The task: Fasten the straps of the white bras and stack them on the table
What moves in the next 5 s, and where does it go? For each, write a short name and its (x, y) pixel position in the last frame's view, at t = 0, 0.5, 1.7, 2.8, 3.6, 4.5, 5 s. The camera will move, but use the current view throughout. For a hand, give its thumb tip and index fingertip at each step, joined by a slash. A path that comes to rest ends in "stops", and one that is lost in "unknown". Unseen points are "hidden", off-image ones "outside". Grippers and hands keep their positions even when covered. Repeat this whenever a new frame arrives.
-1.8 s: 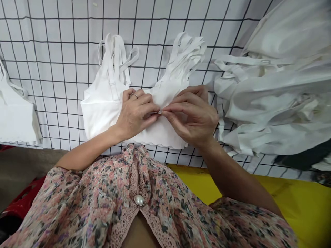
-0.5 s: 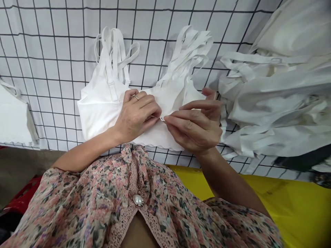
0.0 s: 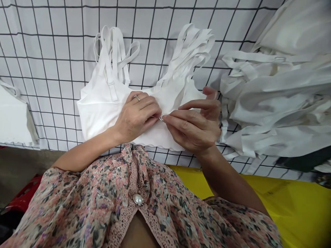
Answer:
left hand: (156, 110)/(155, 117) (155, 111)/(155, 118) (157, 111)/(155, 119) (159, 112)/(155, 120) (159, 114)/(156, 121) (162, 116)/(158, 117) (160, 113)/(159, 114)
right hand: (165, 118)/(161, 121) (166, 119)/(161, 124) (166, 119)/(162, 125) (167, 118)/(152, 117) (167, 119)/(155, 117) (167, 112)/(163, 118) (165, 111)/(167, 115)

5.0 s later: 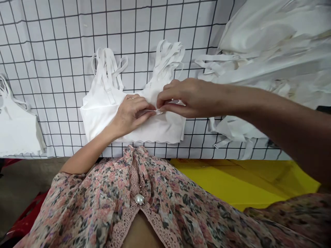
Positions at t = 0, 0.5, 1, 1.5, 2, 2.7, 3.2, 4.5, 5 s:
white bra: (134, 121) (136, 117) (135, 118) (134, 118) (136, 122) (133, 123) (131, 134) stops
white bra: hidden hidden hidden hidden hidden hidden (266, 56) hidden (154, 61)
left hand: (154, 112)/(153, 113) (152, 112)/(146, 105) (149, 111)/(145, 104) (148, 109)/(145, 101) (120, 129)/(112, 106) (98, 119)/(86, 110) (107, 114)/(107, 100) unknown
right hand: (158, 109)/(161, 113) (168, 41)/(172, 59) (160, 51)/(166, 49) (147, 130)/(167, 104) (155, 128)/(170, 104) (159, 114)/(172, 112) (289, 36)/(280, 25) unknown

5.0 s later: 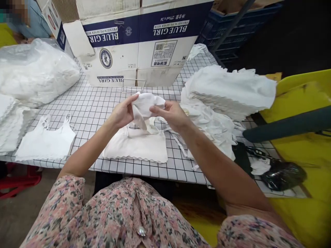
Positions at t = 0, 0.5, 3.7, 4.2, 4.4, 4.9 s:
white bra: (146, 109) (142, 107) (143, 99) (155, 86) (220, 80) (143, 120)
left hand: (138, 94)/(139, 97) (138, 83)/(136, 94) (129, 85)/(121, 79) (55, 42)/(67, 67) (94, 126)/(93, 109) (114, 130)/(112, 130)
right hand: (152, 104)/(152, 110) (152, 103)/(151, 99) (150, 80)/(167, 77) unknown

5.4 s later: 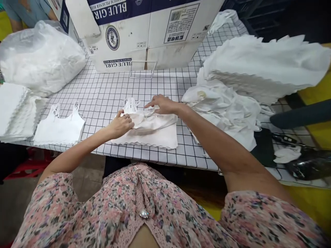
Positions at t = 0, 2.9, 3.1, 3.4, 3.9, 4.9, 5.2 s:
white bra: (151, 122) (155, 26) (152, 71) (151, 109) (149, 126) (148, 131) (148, 131)
left hand: (129, 124)/(128, 128) (115, 35)/(110, 31) (119, 76)/(115, 72) (120, 105)/(118, 105) (115, 127)/(118, 127) (122, 120)/(125, 113) (117, 96)/(119, 93)

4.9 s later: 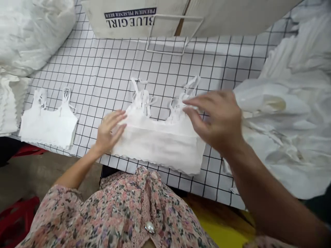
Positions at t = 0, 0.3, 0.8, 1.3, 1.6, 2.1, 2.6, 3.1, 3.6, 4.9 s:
white bra: (158, 143) (158, 143) (157, 142) (155, 141) (156, 144) (157, 144) (156, 144) (155, 145) (160, 145) (162, 149)
left hand: (125, 126)/(129, 117) (121, 85)/(124, 80) (148, 94)/(154, 90) (159, 91)/(159, 91) (156, 98)/(158, 98) (153, 97)/(156, 103) (145, 94)/(151, 94) (142, 98)/(144, 100) (149, 120)/(145, 128) (144, 132)/(138, 135)
right hand: (182, 110)/(178, 104) (131, 79)/(140, 81) (162, 63)/(155, 67) (166, 75)/(159, 73) (153, 94)/(153, 98) (147, 100)/(150, 108) (159, 128)/(164, 128) (150, 107)/(157, 112) (144, 119)/(142, 111) (139, 129)/(140, 132)

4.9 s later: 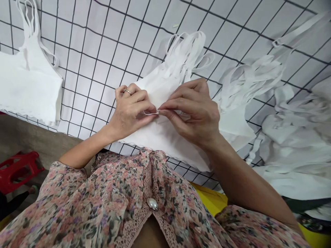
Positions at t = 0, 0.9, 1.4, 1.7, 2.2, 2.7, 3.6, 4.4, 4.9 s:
white bra: (171, 130) (171, 130) (171, 129) (170, 129) (171, 130) (171, 130) (170, 130) (170, 132) (177, 132)
right hand: (158, 108)/(158, 113) (157, 110)/(159, 111) (156, 112)/(160, 112) (158, 109)/(159, 111) (161, 110)/(163, 111) (159, 113)/(160, 115) (163, 121)/(158, 121) (161, 118)/(161, 119) (156, 104)/(162, 112)

